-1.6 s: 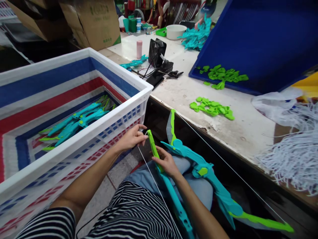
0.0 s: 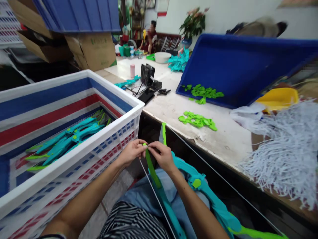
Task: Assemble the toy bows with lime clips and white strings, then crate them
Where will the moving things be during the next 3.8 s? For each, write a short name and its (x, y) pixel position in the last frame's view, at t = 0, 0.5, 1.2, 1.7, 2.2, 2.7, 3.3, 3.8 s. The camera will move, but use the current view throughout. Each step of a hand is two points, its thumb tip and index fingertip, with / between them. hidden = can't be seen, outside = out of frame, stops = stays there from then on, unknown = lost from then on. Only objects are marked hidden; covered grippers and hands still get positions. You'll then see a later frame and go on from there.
teal and lime toy bow: (173, 219) (167, 199) (170, 195) (172, 192) (188, 234) (183, 236) outside (176, 232)
teal and lime toy bow: (196, 183) (196, 183) (196, 183) (196, 183) (196, 183) (196, 183) (191, 179) (182, 182)
white string: (156, 195) (169, 140) (169, 209) (176, 217) (181, 220) (164, 220) (139, 195) (197, 220)
left hand: (150, 146)/(148, 145) (152, 151)/(154, 151) (156, 143)/(154, 140) (163, 146)/(160, 148) (158, 148)/(159, 149) (156, 153)/(157, 157) (163, 214)/(174, 216) (163, 210)/(171, 198)
right hand: (148, 147)/(147, 147) (191, 129)/(187, 132) (153, 151)/(148, 151) (162, 145)/(156, 143) (159, 146)/(155, 147) (158, 149)/(155, 152) (187, 184)/(196, 171) (181, 191)/(183, 171)

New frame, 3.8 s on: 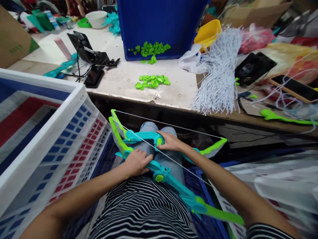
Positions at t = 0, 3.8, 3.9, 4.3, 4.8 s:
right hand: (158, 146)/(155, 131) outside outside unknown

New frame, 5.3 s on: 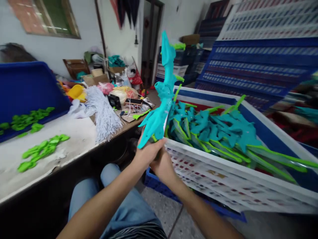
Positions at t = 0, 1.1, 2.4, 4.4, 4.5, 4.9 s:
teal and lime toy bow: (166, 90) (62, 216) (84, 197) (88, 193) (87, 194) (91, 190)
teal and lime toy bow: (159, 118) (96, 238) (110, 216) stops
left hand: (168, 136)/(158, 125) outside outside/(111, 217) (85, 185)/(90, 182) (86, 185)/(90, 181) (90, 186)/(92, 182)
right hand: (145, 154)/(148, 138) (71, 215)/(51, 216) (60, 164)/(57, 161) (86, 196)/(82, 196) (86, 196)/(83, 195) (90, 195)/(86, 184)

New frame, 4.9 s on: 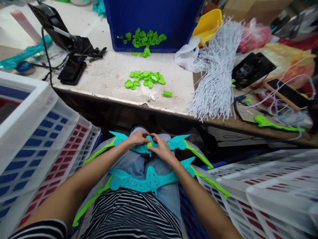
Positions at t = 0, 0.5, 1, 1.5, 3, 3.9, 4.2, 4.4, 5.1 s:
teal and lime toy bow: (152, 180) (152, 180) (152, 180) (152, 180) (152, 180) (152, 179) (152, 174) (151, 166) (151, 162)
lime clip: hidden hidden hidden (174, 99) (153, 146) (149, 140) stops
lime clip: (167, 94) (167, 94) (167, 94) (167, 94) (167, 94) (168, 100) (168, 100) (167, 103) (151, 163)
left hand: (150, 141)/(151, 137) (151, 142)/(152, 135) (151, 146)/(151, 142) (157, 141)/(153, 141) (156, 144)/(153, 139) (150, 194)/(155, 168) (144, 191)/(152, 164) (147, 177)/(152, 162) (156, 161)/(150, 162)

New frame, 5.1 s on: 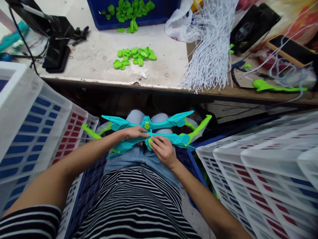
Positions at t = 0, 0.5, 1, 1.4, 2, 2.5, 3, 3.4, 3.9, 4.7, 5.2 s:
teal and lime toy bow: (149, 139) (151, 139) (150, 149) (151, 147) (149, 144) (147, 144) (147, 144) (144, 145) (142, 143) (137, 143) (138, 142)
white string: hidden hidden hidden hidden hidden hidden hidden hidden hidden (220, 105) (214, 123)
lime clip: hidden hidden hidden (152, 55) (164, 80) (148, 145) (148, 146) (144, 145) hidden hidden (135, 140)
left hand: (153, 137)/(149, 139) (154, 141)/(148, 139) (147, 157)/(154, 147) (150, 146)/(149, 136) (150, 141)/(150, 139) (152, 138)/(148, 142) (151, 141)/(149, 141) (146, 139)/(147, 139) (157, 137)/(156, 126) (150, 137)/(143, 139) (184, 158)/(182, 159)
right hand: (152, 146)/(147, 143) (149, 144)/(152, 130) (164, 82)/(160, 82) (156, 57)/(152, 56) (162, 82)/(161, 80) (147, 150)/(146, 146) (145, 149)/(149, 135) (142, 149)/(142, 134) (198, 83)/(201, 87) (212, 124)/(216, 125) (224, 158)/(221, 160)

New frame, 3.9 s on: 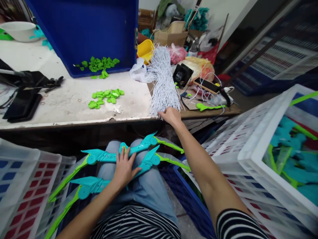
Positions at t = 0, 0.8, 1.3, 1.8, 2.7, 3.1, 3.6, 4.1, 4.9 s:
teal and lime toy bow: (124, 178) (119, 179) (120, 177) (120, 177) (122, 177) (120, 179) (119, 180) (120, 196) (118, 197)
white string: hidden (177, 129) (180, 142) (170, 144) (162, 189) (165, 194) (169, 201) stops
white string: hidden hidden hidden hidden hidden hidden (175, 109) (179, 108) (179, 133)
left hand: (139, 165)/(136, 154) (132, 167)/(126, 171) (166, 182)/(165, 183) (176, 176)/(179, 175) (125, 199)/(118, 209) unknown
right hand: (160, 112)/(163, 115) (178, 144)/(181, 144) (196, 172)/(196, 173) (191, 171)/(189, 173) (189, 183)/(200, 169) (190, 190)/(194, 174) (172, 112)/(171, 114) (180, 115)/(178, 118) (184, 154)/(182, 155)

